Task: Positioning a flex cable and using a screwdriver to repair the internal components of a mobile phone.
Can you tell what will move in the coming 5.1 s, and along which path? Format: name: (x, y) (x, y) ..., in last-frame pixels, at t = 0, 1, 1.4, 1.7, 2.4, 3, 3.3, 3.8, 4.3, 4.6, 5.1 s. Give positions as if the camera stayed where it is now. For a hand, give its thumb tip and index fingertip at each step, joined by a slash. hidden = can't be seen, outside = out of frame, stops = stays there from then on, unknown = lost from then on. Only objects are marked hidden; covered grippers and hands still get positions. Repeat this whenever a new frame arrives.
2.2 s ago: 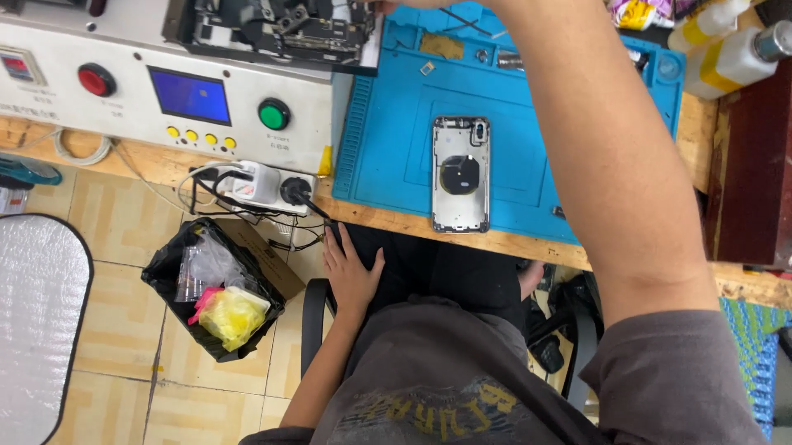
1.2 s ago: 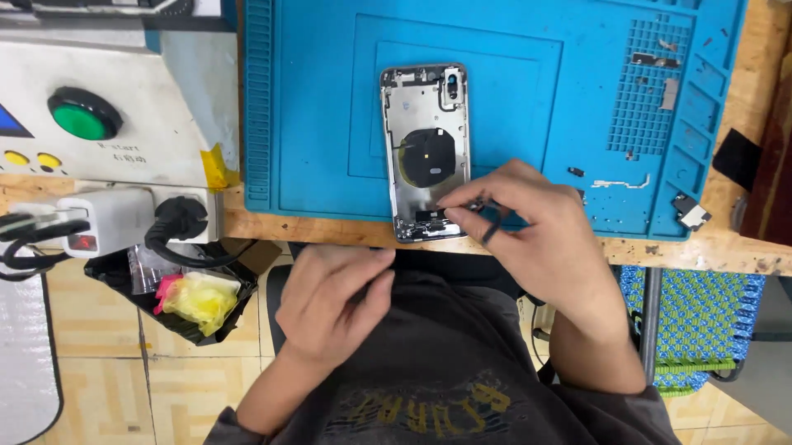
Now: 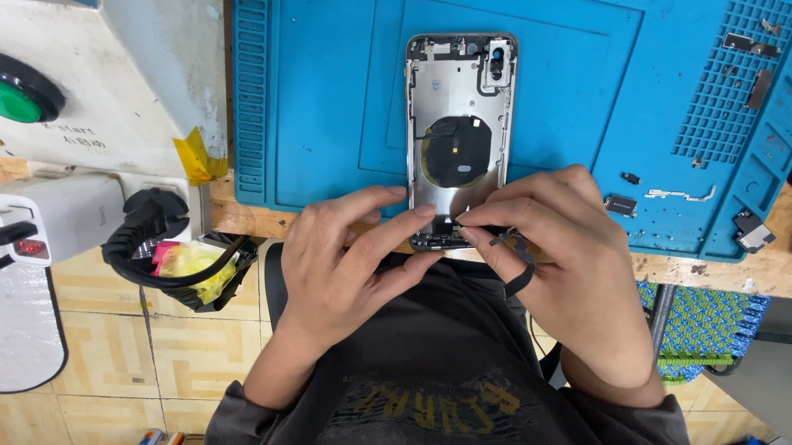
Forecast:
black charging port flex cable: (501, 235) (489, 232) (489, 225) (488, 225) (487, 223) (494, 199) (496, 214) (493, 218) (495, 217) stops
left hand: (438, 248)/(428, 208) (427, 247)/(439, 237) (437, 249)/(438, 241) (442, 252)/(434, 230) (425, 238)/(441, 234) (426, 238)/(440, 236) (422, 241)/(436, 236) (426, 249)/(439, 240) (415, 249)/(435, 238) stops
right hand: (465, 234)/(467, 222) (467, 233)/(459, 216) (459, 233)/(461, 215) (459, 232)/(463, 216) (469, 232)/(463, 213) (525, 249)/(574, 241) (467, 255)/(461, 244) (470, 269)/(457, 252) (472, 275)/(451, 280) (462, 258)/(445, 257) (472, 267)/(450, 254)

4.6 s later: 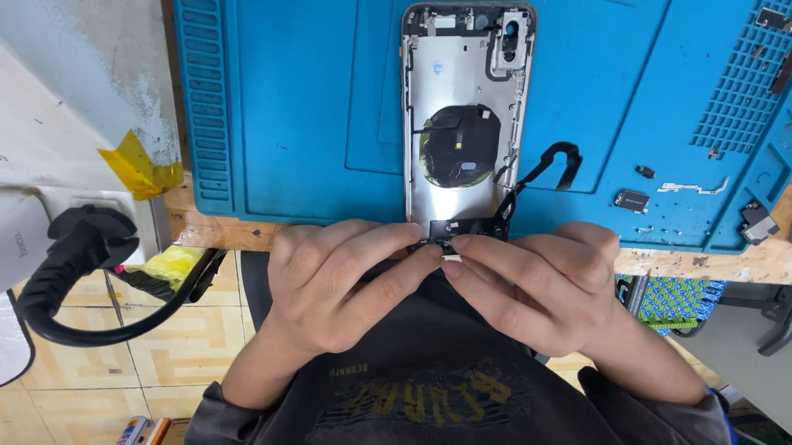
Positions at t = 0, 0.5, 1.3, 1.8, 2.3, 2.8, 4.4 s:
silver phone back housing: (464, 130) (464, 129) (467, 127) (459, 133) (464, 132) (465, 132) (470, 177)
black charging port flex cable: (504, 214) (505, 211) (506, 210) (503, 215) (507, 212) (505, 213) (472, 244)
left hand: (413, 264)/(439, 239) (411, 261)/(440, 240) (417, 254)/(442, 238) (435, 247)/(453, 248) (429, 247)/(455, 247) (433, 236)/(464, 239) (436, 284)/(449, 265)
right hand: (466, 263)/(448, 264) (480, 274)/(454, 261) (474, 252)/(461, 242) (473, 265)/(485, 237) (489, 267)/(499, 268) (496, 278)/(486, 261) outside

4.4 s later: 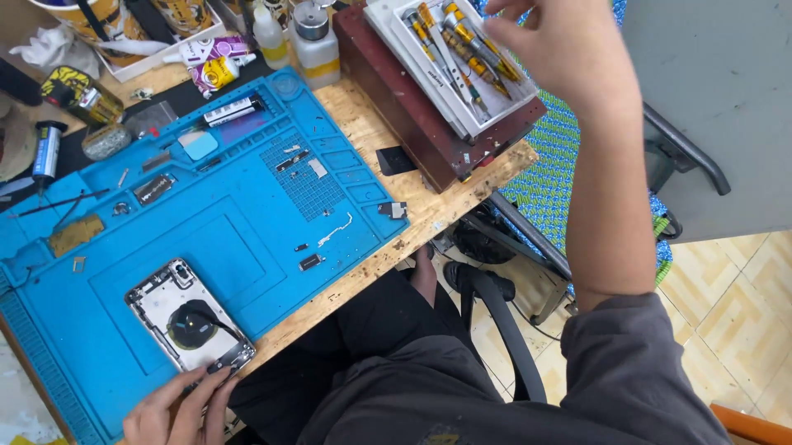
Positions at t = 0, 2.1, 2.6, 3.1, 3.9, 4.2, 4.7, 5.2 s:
silver phone back housing: (189, 320) (166, 322) (165, 322) (222, 326) (216, 307) (212, 303) (203, 307) (203, 307)
black charging port flex cable: (238, 345) (202, 338) (138, 339) hidden hidden hidden (160, 309) (160, 309)
gray and yellow screwdriver: hidden hidden hidden hidden (418, 238) (422, 236) (326, 318) (271, 384)
left hand: (238, 384)/(222, 367) (233, 317)/(89, 335) (201, 342)/(92, 311) (203, 379)/(215, 283) (172, 355)/(248, 287) (185, 347)/(254, 268) (254, 403)/(209, 342) (226, 399)/(217, 395)

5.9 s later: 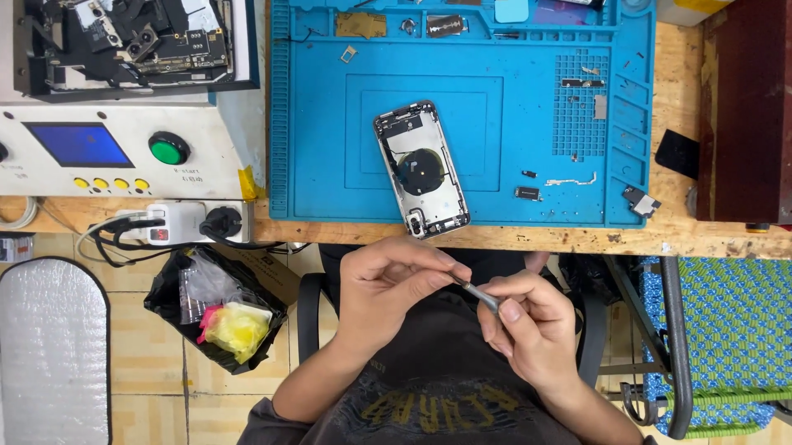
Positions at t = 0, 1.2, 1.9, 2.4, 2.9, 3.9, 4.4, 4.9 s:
silver phone back housing: (421, 169) (421, 169) (419, 150) (414, 150) stops
gray and yellow screwdriver: (490, 302) (512, 309) (447, 150) (432, 134) (432, 131) stops
left hand: (447, 274)/(448, 263) (449, 280)/(458, 261) (400, 91)/(400, 75) (406, 92)/(404, 83) stops
right hand: (507, 305)/(485, 290) (512, 316)/(506, 291) (452, 164)/(449, 128) (443, 151)/(438, 119) stops

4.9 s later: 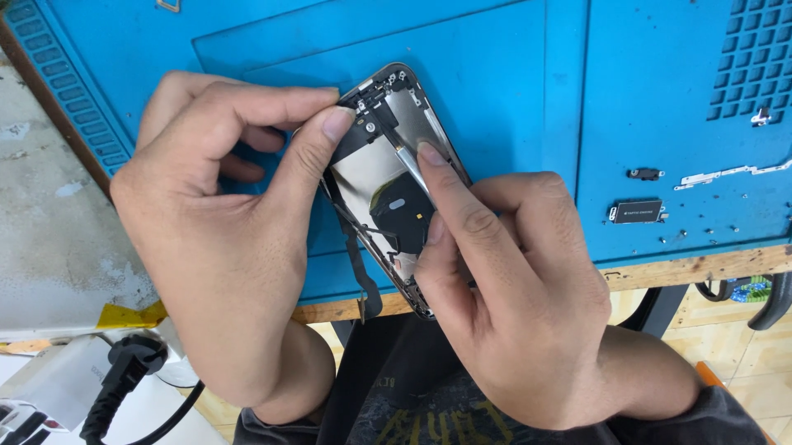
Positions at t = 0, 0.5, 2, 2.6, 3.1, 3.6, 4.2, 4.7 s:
silver phone back housing: (397, 188) (396, 187) (392, 188) (394, 184) (427, 215) stops
gray and yellow screwdriver: (417, 176) (412, 176) (413, 222) (431, 218) outside outside outside outside
left hand: (339, 99)/(324, 94) (343, 99)/(329, 95) (335, 130)/(331, 134) (348, 124)/(340, 122) (349, 135)/(340, 120) (200, 283)/(213, 242) outside outside
right hand: (450, 202)/(431, 157) (428, 198)/(425, 153) (409, 212)/(420, 213) (455, 227)/(454, 253) outside outside outside outside

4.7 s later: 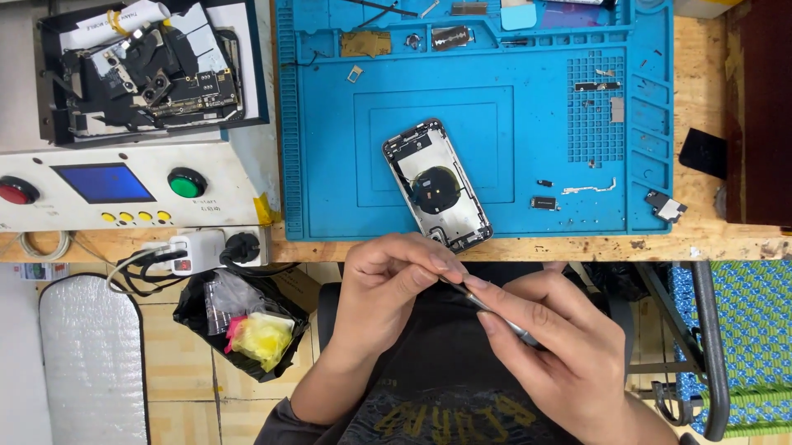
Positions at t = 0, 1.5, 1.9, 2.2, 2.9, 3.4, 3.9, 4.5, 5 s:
silver phone back housing: (437, 187) (432, 185) (435, 184) (434, 184) (433, 177) (431, 169) stops
gray and yellow screwdriver: (501, 319) (464, 188) (425, 165) (420, 162) (417, 159) (417, 162) (417, 164) (420, 169) (415, 163)
left hand: (432, 273)/(440, 268) (373, 141)/(375, 126) (386, 130)/(387, 118) stops
right hand: (484, 313)/(483, 280) (458, 186)/(454, 155) (431, 171)/(422, 141) (427, 173)/(418, 144) (426, 173)/(416, 143) (429, 170)/(418, 147) (421, 163)/(415, 151) stops

